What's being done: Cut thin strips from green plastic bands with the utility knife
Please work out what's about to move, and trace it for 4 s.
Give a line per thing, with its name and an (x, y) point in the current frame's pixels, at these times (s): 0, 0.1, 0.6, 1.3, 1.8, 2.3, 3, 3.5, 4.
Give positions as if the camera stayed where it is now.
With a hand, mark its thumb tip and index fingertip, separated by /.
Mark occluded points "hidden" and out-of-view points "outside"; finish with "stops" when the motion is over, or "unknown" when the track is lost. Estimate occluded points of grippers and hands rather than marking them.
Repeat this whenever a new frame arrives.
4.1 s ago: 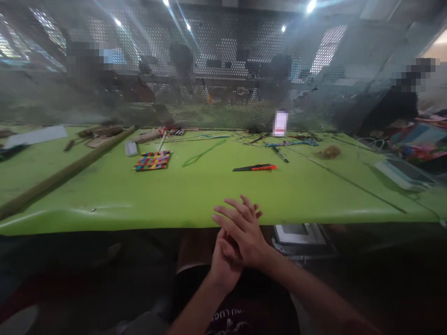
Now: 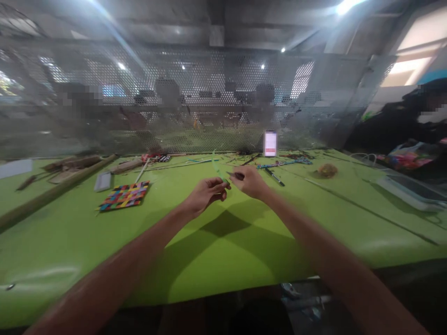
orange and black utility knife: (240, 177) (235, 181) (232, 183) stops
green plastic band: (216, 167) (216, 170) (212, 157) (212, 165) (212, 167) (208, 166) (207, 168) (205, 169) (214, 166)
right hand: (231, 177)/(240, 182) (231, 181)/(238, 186) (230, 182)/(232, 189) (231, 184)/(233, 191) (230, 186)/(230, 193) (228, 185)/(227, 192) (229, 186)/(227, 193) (228, 186)/(229, 194) (228, 185)/(230, 190)

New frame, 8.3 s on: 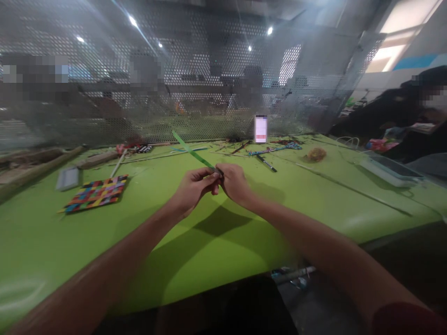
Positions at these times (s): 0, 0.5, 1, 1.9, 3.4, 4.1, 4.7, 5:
orange and black utility knife: (220, 174) (225, 162) (223, 166) (257, 157) (318, 132) (341, 130) (235, 157) (228, 178)
green plastic band: (193, 154) (199, 158) (202, 153) (229, 180) (202, 163) (201, 163) (209, 154) (211, 152)
left hand: (222, 176)/(221, 178) (211, 171)/(208, 175) (211, 172)/(210, 176) (225, 197)/(219, 204) (207, 181)/(202, 184) (208, 182)/(201, 186) (219, 172)/(216, 179) (225, 173)/(221, 182)
right hand: (219, 174)/(220, 184) (215, 164)/(219, 167) (213, 171)/(218, 173) (245, 153)/(246, 155) (308, 130)/(314, 128) (334, 126)/(346, 123) (226, 161)/(236, 168) (226, 177)/(229, 186)

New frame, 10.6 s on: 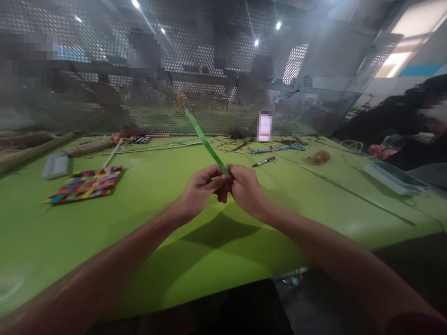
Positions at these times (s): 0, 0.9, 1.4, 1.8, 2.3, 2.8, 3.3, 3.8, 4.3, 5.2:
orange and black utility knife: (230, 177) (234, 167) (234, 173) (240, 164) (278, 157) (298, 155) (287, 151) (345, 143) (349, 138) (252, 157)
green plastic band: (205, 142) (212, 151) (219, 159) (228, 173) (241, 195) (222, 260) (217, 197) (229, 192) (229, 192) (224, 157)
left hand: (232, 176)/(227, 184) (220, 171)/(217, 179) (226, 177)/(220, 184) (228, 186)/(224, 195) (232, 225)/(221, 225) (200, 285)/(186, 274) (196, 212)/(184, 209) (200, 210)/(192, 211) (204, 210)/(194, 209) (195, 193)/(191, 195)
right hand: (227, 178)/(226, 191) (222, 168)/(227, 174) (226, 177)/(230, 178) (236, 167)/(237, 167) (262, 150)/(263, 152) (281, 144)/(284, 145) (272, 150)/(274, 154) (327, 131)/(330, 131) (332, 130)/(340, 128) (232, 144)/(241, 150)

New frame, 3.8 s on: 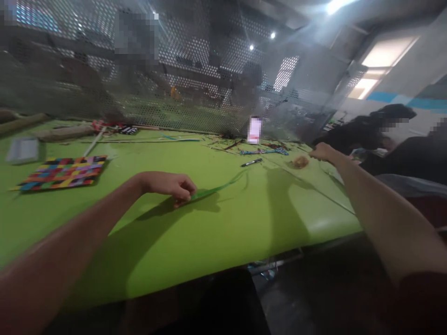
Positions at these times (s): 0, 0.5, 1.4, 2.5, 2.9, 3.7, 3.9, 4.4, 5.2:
orange and black utility knife: (320, 152) (324, 148) (242, 157) (232, 169) (236, 164) (221, 170) stops
green plastic band: (218, 188) (218, 188) (215, 155) (200, 159) (200, 152) (183, 138) (188, 142) (181, 137) (177, 137)
left hand: (190, 203)/(182, 204) (193, 203)/(184, 202) (185, 187)/(180, 189) (210, 155)/(208, 169) (210, 153)/(210, 169) (220, 171)/(215, 176) stops
right hand: (307, 140)/(309, 140) (311, 139)/(317, 138) (225, 144)/(232, 150) (213, 162)/(219, 159) (219, 162)/(222, 164) (213, 167)/(219, 176) stops

